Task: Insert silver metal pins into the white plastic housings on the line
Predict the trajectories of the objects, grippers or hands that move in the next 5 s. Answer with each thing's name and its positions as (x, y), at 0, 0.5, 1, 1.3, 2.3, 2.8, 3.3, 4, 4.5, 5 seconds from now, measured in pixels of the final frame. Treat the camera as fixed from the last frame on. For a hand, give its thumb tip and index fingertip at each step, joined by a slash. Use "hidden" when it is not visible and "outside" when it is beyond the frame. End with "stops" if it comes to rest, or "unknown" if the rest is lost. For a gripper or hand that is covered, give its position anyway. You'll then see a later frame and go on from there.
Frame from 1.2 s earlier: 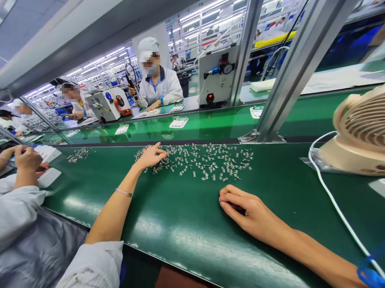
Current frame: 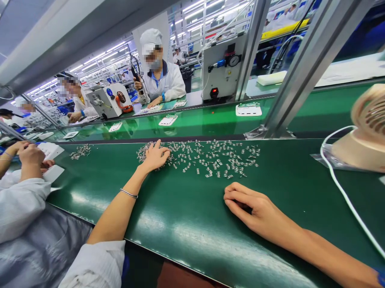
small silver metal pin: hidden hidden hidden hidden hidden (212, 163) (237, 184) (236, 188) stops
left hand: (168, 152)/(170, 151) (162, 149)/(165, 152) (163, 150)/(164, 150) (173, 150)/(167, 154) (164, 147)/(165, 149) (209, 161)/(209, 168) (232, 184)/(231, 187) (230, 184)/(230, 189) stops
right hand: (226, 198)/(225, 207) (227, 198)/(225, 208) (226, 198)/(225, 208) (226, 198)/(224, 207) (226, 198)/(226, 208) (228, 192)/(219, 180) (240, 190)/(236, 190) (244, 187)/(241, 195) (250, 186)/(252, 197) (250, 185)/(248, 196)

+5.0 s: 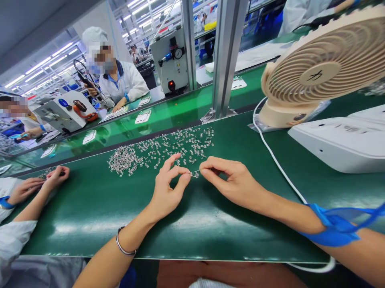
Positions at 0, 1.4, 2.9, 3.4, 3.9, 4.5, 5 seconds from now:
left hand: (189, 175)/(192, 177) (186, 180)/(191, 176) (182, 180)/(185, 178) unknown
right hand: (201, 169)/(203, 179) (191, 177)/(192, 187) (189, 161)/(191, 184) (195, 184)/(192, 185) (195, 174)/(198, 172) (211, 153)/(214, 151) (365, 105)/(378, 100)

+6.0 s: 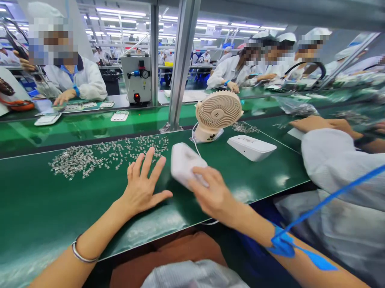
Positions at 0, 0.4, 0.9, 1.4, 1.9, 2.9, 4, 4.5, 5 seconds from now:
white plastic housing: (188, 166) (144, 203) (141, 202) (141, 204) (140, 214) (136, 213) (130, 209) (127, 213) hidden
white plastic housing: (251, 147) (251, 147) (251, 147) (251, 147) (251, 147) (251, 147) (251, 147) (251, 147) (234, 151)
left hand: (170, 190)/(163, 160) (168, 219)/(148, 217) (172, 215)/(157, 200) (169, 226)/(162, 206) (174, 226)/(162, 210) (173, 225)/(166, 205) (173, 226)/(164, 204) (152, 224)/(145, 206) unknown
right hand: (200, 183)/(191, 184) (174, 194)/(174, 198) (172, 191)/(169, 187) (163, 192)/(162, 195) (159, 195)/(158, 202) (166, 201)/(157, 200) (168, 204)/(157, 200) (182, 180)/(182, 177) (225, 158)/(241, 153)

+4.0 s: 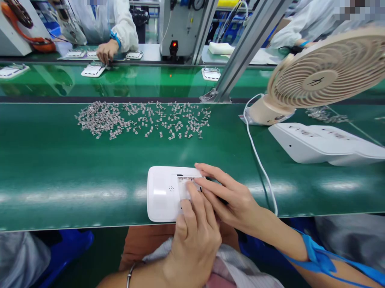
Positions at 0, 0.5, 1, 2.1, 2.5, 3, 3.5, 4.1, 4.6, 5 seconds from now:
white plastic housing: (174, 194) (165, 194) hidden hidden outside hidden hidden hidden hidden hidden
white plastic housing: (305, 144) (305, 144) (300, 140) (152, 195) (164, 197) (162, 197) (158, 195) (156, 195) outside outside
white plastic housing: (354, 147) (354, 147) (354, 147) (354, 147) (354, 147) (354, 147) (354, 147) (354, 147) (284, 154) (201, 196)
left hand: (207, 213)/(200, 188) (183, 205)/(177, 184) unknown
right hand: (208, 190)/(196, 182) (228, 165)/(230, 161) (285, 147)/(314, 144) (200, 141)/(197, 146) (188, 171)/(184, 179) (188, 170)/(185, 178) (196, 175)/(187, 176) (202, 171)/(190, 166) (281, 164)/(301, 146) (219, 207)/(222, 175)

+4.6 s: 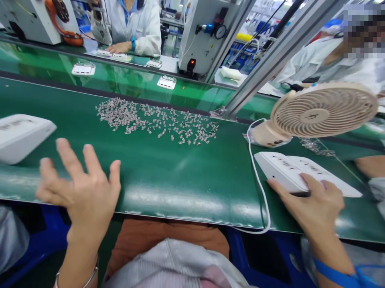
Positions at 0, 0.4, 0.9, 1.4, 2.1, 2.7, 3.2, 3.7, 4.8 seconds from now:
white plastic housing: (281, 172) (211, 190) (162, 187) (167, 190) (167, 191) (166, 192) (138, 181) outside outside
white plastic housing: (328, 176) (328, 176) (328, 176) (328, 176) (328, 176) (328, 176) (328, 176) hidden (167, 184)
left hand: (117, 165)/(89, 144) (187, 204)/(181, 180) (194, 210)/(186, 183) (191, 205)/(179, 180) (196, 204)/(181, 180) (197, 203)/(179, 179) (164, 186)/(144, 167) (159, 186)/(145, 159) (203, 202)/(184, 179)
right hand: (277, 181)/(296, 168) (220, 208)/(229, 179) (208, 143)/(208, 145) (196, 168)/(195, 173) (187, 173)/(183, 181) (193, 180)/(183, 180) (266, 159)/(281, 149) unknown

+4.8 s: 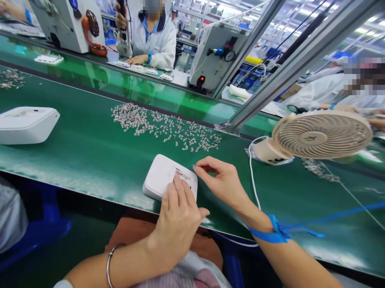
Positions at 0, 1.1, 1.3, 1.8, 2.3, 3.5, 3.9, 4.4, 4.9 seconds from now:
white plastic housing: (168, 180) (171, 180) (171, 179) (173, 180) (79, 138) (57, 138) stops
white plastic housing: hidden (335, 208) (335, 208) (335, 208) hidden (177, 188) (175, 190) (173, 189) (171, 189)
left hand: (200, 205)/(184, 180) (199, 202)/(185, 176) (201, 201)/(185, 175) (191, 204)/(185, 178) (131, 154)/(109, 139) (195, 216)/(192, 190) (186, 209)/(182, 187) (184, 206)/(180, 187) (187, 207)/(185, 187)
right hand: (198, 166)/(195, 170) (198, 178)/(192, 178) (196, 181)/(188, 181) (207, 176)/(199, 171) unknown

